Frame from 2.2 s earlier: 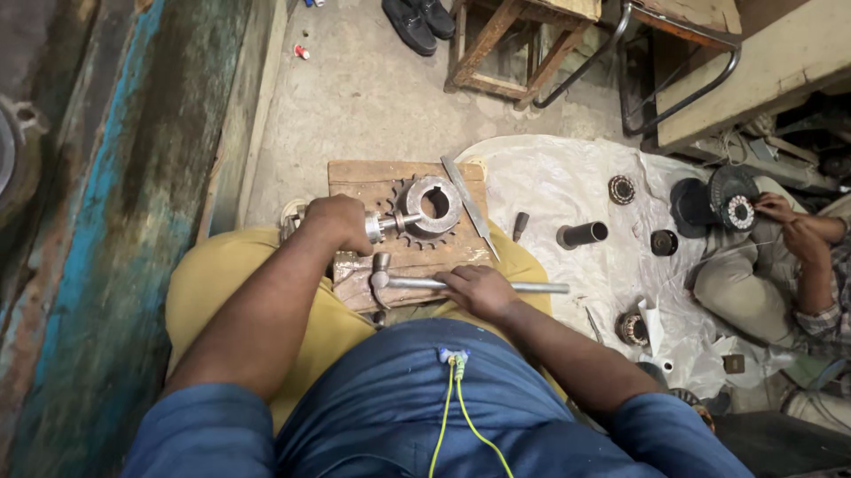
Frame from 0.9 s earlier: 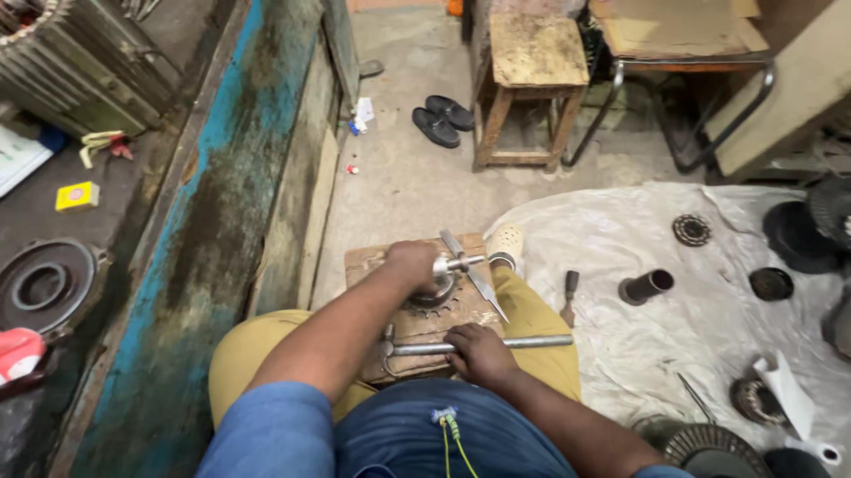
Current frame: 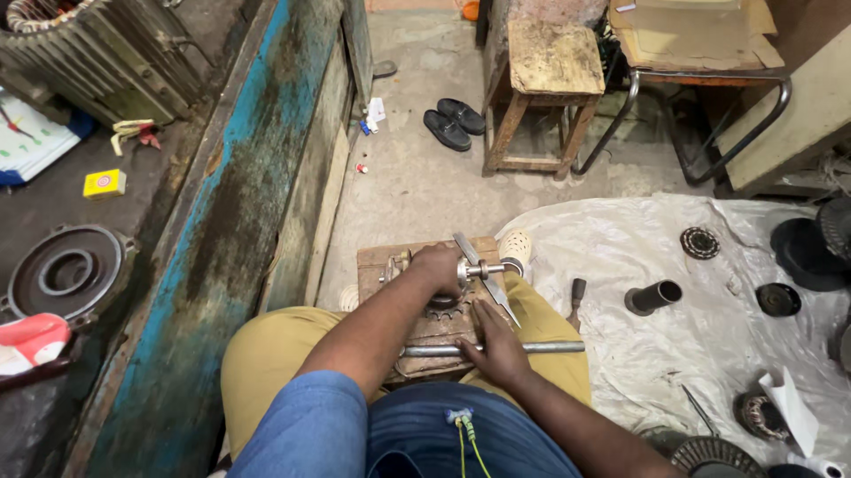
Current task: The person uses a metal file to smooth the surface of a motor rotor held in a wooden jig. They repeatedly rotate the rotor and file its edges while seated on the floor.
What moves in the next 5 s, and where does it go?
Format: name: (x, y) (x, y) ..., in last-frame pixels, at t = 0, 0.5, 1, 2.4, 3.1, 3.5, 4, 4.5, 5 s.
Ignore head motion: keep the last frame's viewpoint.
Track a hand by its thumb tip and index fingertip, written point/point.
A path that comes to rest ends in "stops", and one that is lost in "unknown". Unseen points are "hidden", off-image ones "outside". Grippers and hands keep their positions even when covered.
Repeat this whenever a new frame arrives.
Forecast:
metal motor rotor with shaft: (447, 272) (452, 273) (436, 281) (444, 281) (432, 284) (433, 286) stops
flat metal file: (487, 278) (487, 278) (487, 278) (487, 272) (516, 278) (494, 281) (494, 293) (474, 259) (475, 253)
left hand: (460, 299)/(460, 258) (461, 302)/(457, 264) (444, 304)/(436, 279) (475, 295)/(461, 272) (478, 291)/(464, 267) (478, 292)/(463, 272) (472, 300)/(457, 280) stops
right hand: (453, 340)/(472, 295) (432, 333)/(463, 280) (428, 343)/(437, 299) (485, 299)/(500, 269) (525, 313)/(533, 280) (508, 316)/(508, 289) (507, 336)/(506, 302) (486, 297)/(483, 266) (487, 290)/(484, 259)

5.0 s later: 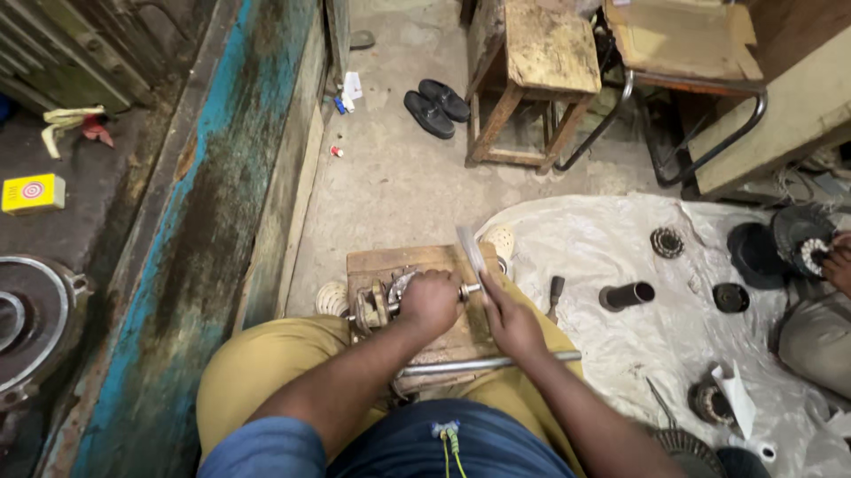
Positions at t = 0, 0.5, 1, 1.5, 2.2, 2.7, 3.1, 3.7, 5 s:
left hand: (461, 306)/(452, 287) (469, 309)/(452, 287) (466, 305)/(453, 282) (466, 307)/(453, 283) (464, 310)/(453, 284) (463, 310)/(452, 282) (455, 309)/(457, 292) (444, 293)/(455, 276) (454, 319)/(448, 296)
right hand: (484, 301)/(482, 267) (480, 300)/(477, 268) (478, 286)/(474, 260) (481, 285)/(478, 259) (490, 316)/(487, 289) (488, 313)/(486, 284) (482, 301)/(479, 272) stops

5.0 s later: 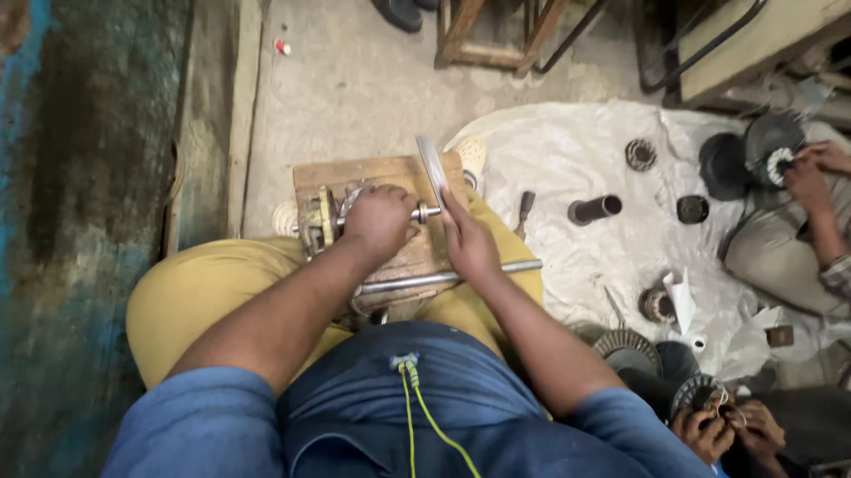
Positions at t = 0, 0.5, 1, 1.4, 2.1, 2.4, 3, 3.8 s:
flat metal file: (435, 178) (474, 238) (452, 224) (466, 217) (451, 187) (449, 209) (472, 241) (455, 221)
right hand: (444, 216)/(444, 186) (483, 279)/(486, 249) (462, 259)/(462, 228) (478, 249)/(472, 226) (469, 226)/(465, 201) (464, 244)/(461, 222) (484, 278)/(481, 252) (470, 264)/(466, 235)

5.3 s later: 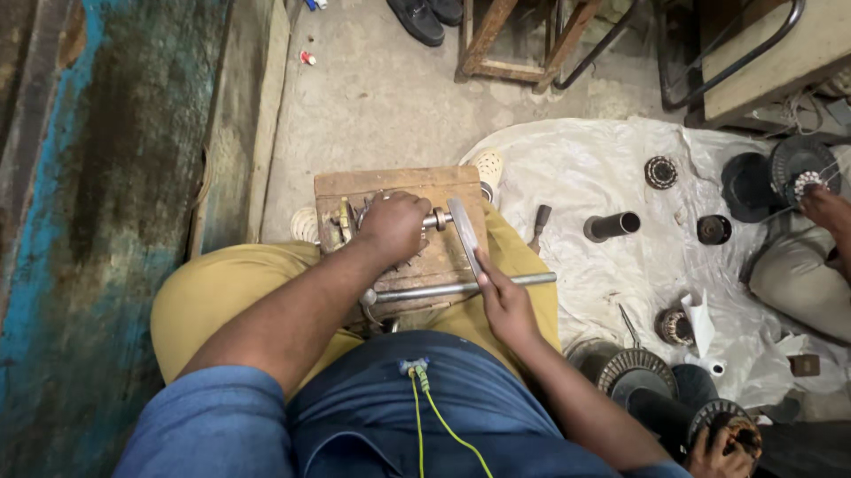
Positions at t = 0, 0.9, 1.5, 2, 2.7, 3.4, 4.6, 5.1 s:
flat metal file: (467, 239) (458, 171) (507, 253) (495, 254) (477, 245) (473, 242) (483, 259) (479, 261)
left hand: (423, 244)/(422, 217) (425, 245)/(425, 219) (439, 236)/(440, 206) (424, 238)/(423, 209) (423, 239)/(428, 214) (417, 238)/(423, 220) (420, 245)/(418, 211) (415, 243)/(415, 211)
right hand: (481, 277)/(480, 249) (466, 204)/(469, 178) (506, 293)/(514, 264) (503, 290)/(504, 263) (490, 287)/(489, 259) (482, 278)/(480, 249) (494, 299)/(491, 273) (491, 301)/(489, 274)

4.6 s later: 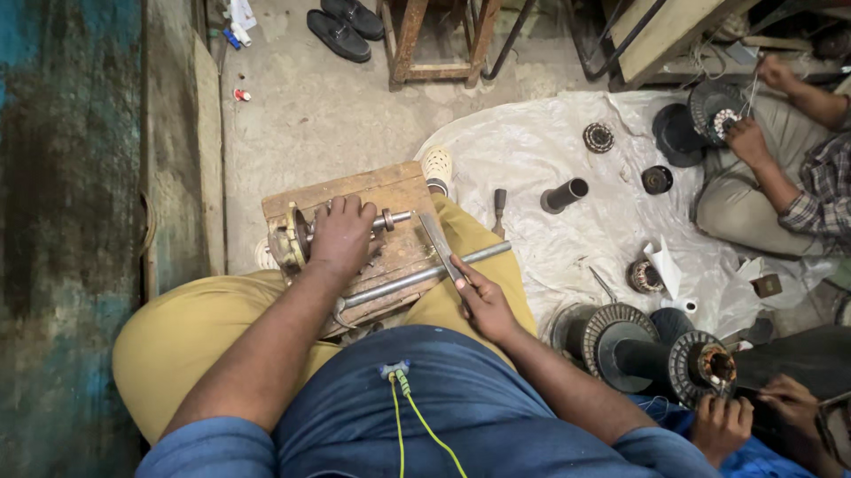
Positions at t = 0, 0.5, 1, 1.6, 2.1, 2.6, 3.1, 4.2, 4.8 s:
flat metal file: (441, 248) (438, 251) (429, 234) (414, 209) (407, 195) (410, 200) (409, 208) (417, 213) (395, 187)
right hand: (459, 284)/(452, 261) (456, 286)/(450, 262) (445, 270)/(442, 243) (430, 249)/(425, 223) (422, 231)/(419, 205) (425, 233)/(422, 211) (424, 244)/(421, 218) (430, 246)/(427, 220) (412, 219)/(407, 193)

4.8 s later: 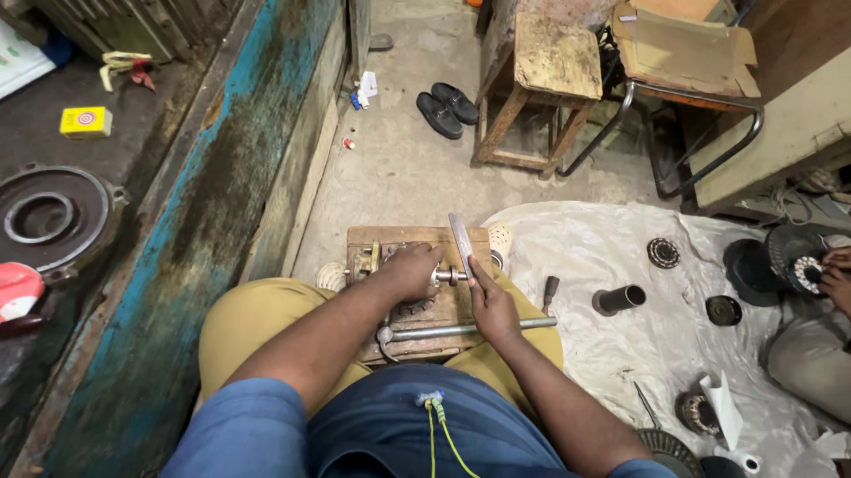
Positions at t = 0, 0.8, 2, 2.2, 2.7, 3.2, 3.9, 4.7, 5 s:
flat metal file: (463, 248) (471, 273) (466, 259) (459, 235) (469, 268) (470, 263) (466, 254) (461, 244) (460, 237)
right hand: (471, 281)/(472, 256) (479, 307)/(481, 283) (470, 289)/(473, 265) (467, 264)/(468, 240) (475, 303)/(475, 278) (476, 301)/(478, 277) (473, 284)/(475, 260) (465, 274)/(467, 246) (465, 269)/(467, 243)

